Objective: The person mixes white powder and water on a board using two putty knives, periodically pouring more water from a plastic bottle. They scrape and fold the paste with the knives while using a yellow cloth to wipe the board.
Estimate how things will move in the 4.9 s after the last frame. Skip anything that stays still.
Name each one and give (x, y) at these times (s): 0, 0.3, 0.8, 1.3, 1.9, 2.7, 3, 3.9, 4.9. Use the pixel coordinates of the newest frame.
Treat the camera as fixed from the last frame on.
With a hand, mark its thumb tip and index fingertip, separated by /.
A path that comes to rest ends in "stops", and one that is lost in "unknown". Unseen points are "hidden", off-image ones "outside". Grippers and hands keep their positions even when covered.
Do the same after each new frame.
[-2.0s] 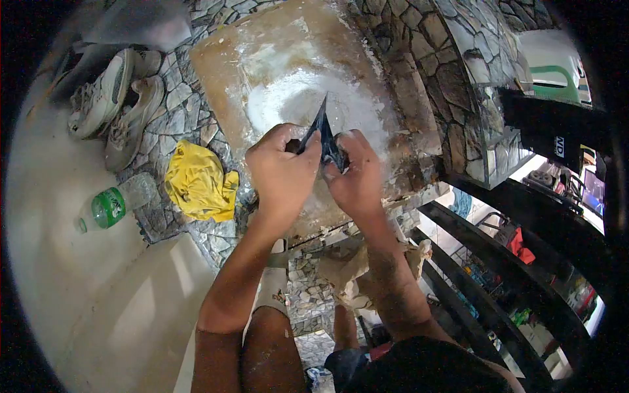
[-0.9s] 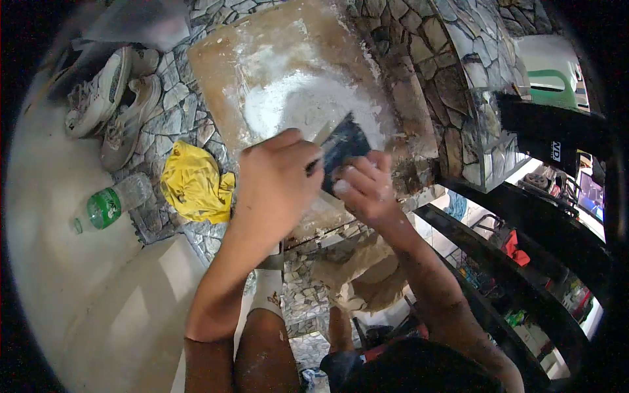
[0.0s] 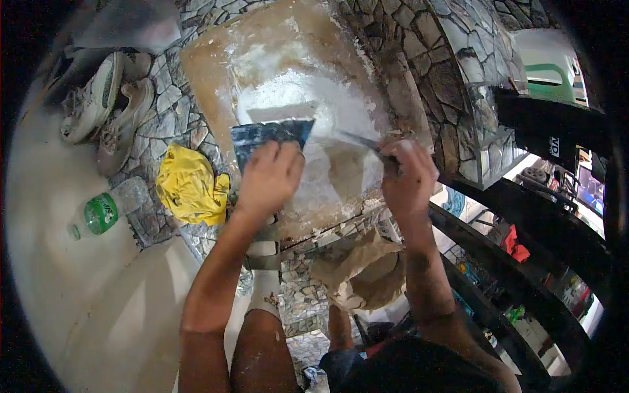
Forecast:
blue putty knife: (269, 138) (281, 145) (292, 144) (299, 149) (272, 156) (292, 130) (286, 151) (274, 154) (319, 229)
dark steel putty knife: (364, 143) (323, 148) (318, 129) (322, 129) (364, 128) (350, 127) (343, 151) (344, 123) (373, 179)
left hand: (291, 168)/(290, 161) (315, 180)/(311, 172) (320, 188)/(319, 181) (324, 193)/(321, 186) (263, 153)/(256, 152) (289, 134)/(284, 129) (311, 190)/(310, 178) (297, 194)/(297, 182) (302, 221)/(300, 208)
right hand: (391, 161)/(386, 155) (356, 166)/(340, 155) (340, 153)/(330, 137) (343, 143)/(334, 134) (368, 136)/(377, 122) (364, 166)/(353, 164) (368, 171)/(351, 153) (364, 139)/(350, 119) (383, 174)/(386, 164)

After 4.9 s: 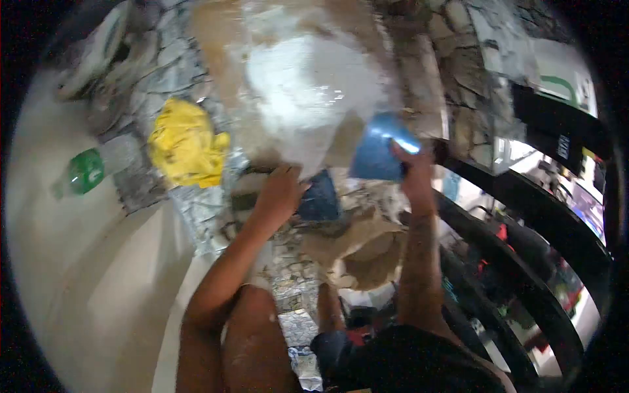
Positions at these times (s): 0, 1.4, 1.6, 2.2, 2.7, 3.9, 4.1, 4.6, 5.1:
dark steel putty knife: (383, 149) (326, 74) (326, 66) (310, 66) (316, 66) (315, 53) (338, 62) stops
left hand: (303, 187)/(302, 174) (215, 142)/(208, 129) (215, 142)/(209, 130) (213, 144)/(208, 131) (216, 142)/(210, 132) stops
right hand: (395, 146)/(398, 137) (331, 88)/(328, 76) (342, 79)/(333, 67) (326, 67)/(310, 61) (332, 81)/(338, 71) (307, 63)/(316, 65) (328, 71)/(338, 75) (344, 81)/(355, 84) (351, 83)/(360, 71)

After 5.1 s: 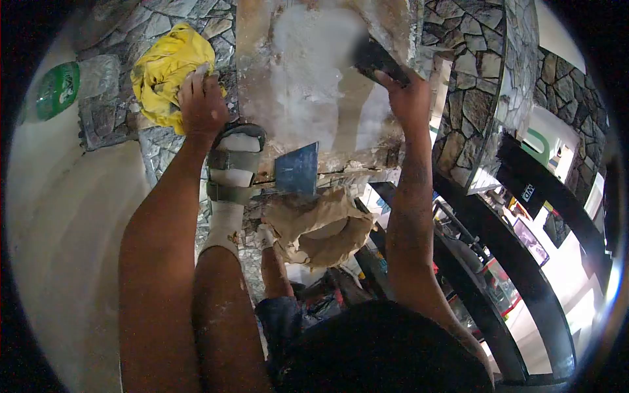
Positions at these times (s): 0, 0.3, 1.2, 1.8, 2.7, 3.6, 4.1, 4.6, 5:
dark steel putty knife: (376, 59) (384, 71) (395, 76) (380, 69) (369, 73) (374, 51) (357, 72) (401, 71) (372, 60)
right hand: (381, 79)/(391, 72) (398, 78)/(401, 69) (385, 89)/(395, 88) (375, 87)/(383, 91) (384, 91)/(377, 73) (380, 70)/(386, 66) (366, 82)/(369, 77) (412, 87)/(410, 75) (395, 68)/(395, 61)

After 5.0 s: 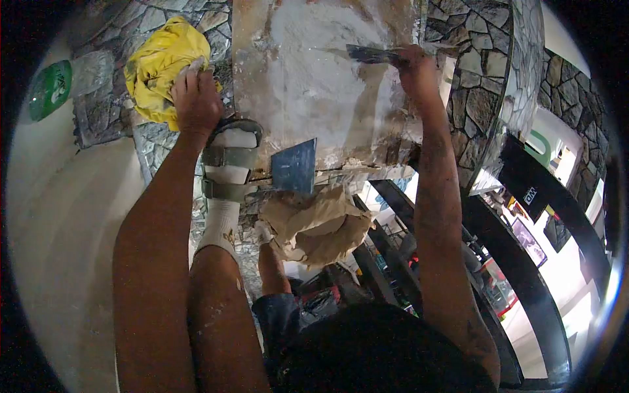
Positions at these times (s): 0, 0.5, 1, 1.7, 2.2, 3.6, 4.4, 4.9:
dark steel putty knife: (374, 55) (385, 54) (376, 55) (377, 51) (386, 51) (363, 51) (375, 50) (374, 53)
left hand: (212, 84)/(210, 69) (212, 84)/(210, 67) (211, 87)/(208, 71) (119, 75)/(98, 84) (188, 74)/(167, 53) (203, 78)/(198, 57) stops
right hand: (398, 64)/(397, 57) (402, 62)/(403, 54) (381, 73)/(393, 69) (373, 67)/(386, 64) (383, 71)/(387, 69) (372, 69)/(364, 53) (378, 73)/(383, 66) (376, 73)/(384, 71)

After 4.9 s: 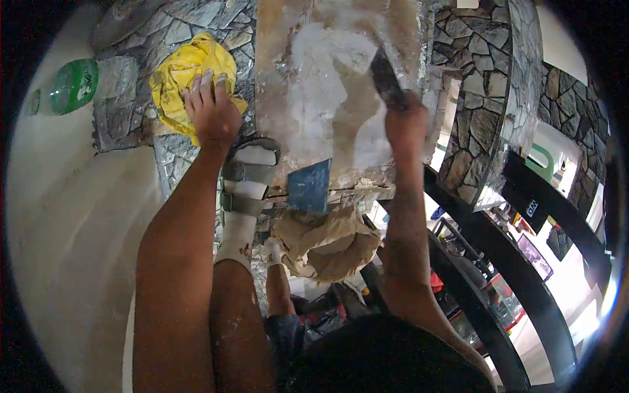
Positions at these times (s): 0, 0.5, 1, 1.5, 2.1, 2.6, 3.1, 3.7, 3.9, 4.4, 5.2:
dark steel putty knife: (386, 79) (398, 67) (374, 71) (393, 80) (371, 56) (376, 75) (390, 75) (373, 81) (393, 79) (371, 93) (375, 86)
right hand: (388, 98)/(395, 96) (388, 89)/(399, 84) (366, 87)/(376, 81) (373, 83)/(381, 80) (359, 67)/(368, 66) (366, 90)/(377, 87) (383, 92)/(392, 96) (387, 97)/(391, 93) (399, 96)/(407, 91) (383, 110)/(393, 101) (385, 98)/(391, 97)

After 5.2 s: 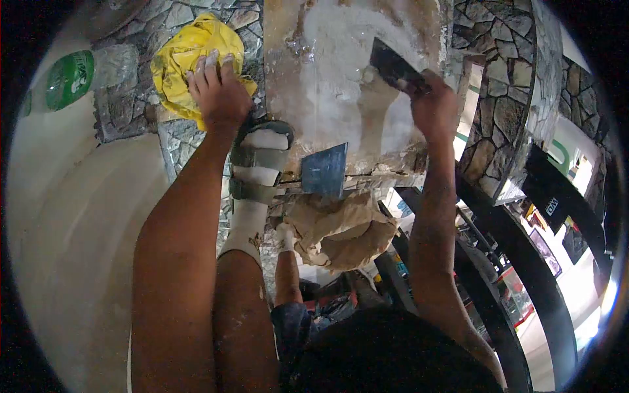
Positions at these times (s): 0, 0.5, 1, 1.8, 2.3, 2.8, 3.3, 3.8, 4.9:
dark steel putty knife: (395, 66) (383, 68) (384, 62) (385, 61) (429, 79) (391, 71) (386, 77) (404, 49) (384, 61)
right hand: (407, 79)/(413, 78) (399, 84)/(406, 78) (397, 79)/(404, 81) (391, 76)/(405, 70) (414, 89)/(426, 93) (391, 86)/(397, 86) (397, 94)/(395, 86) (405, 72)/(417, 69) (384, 83)/(390, 72)

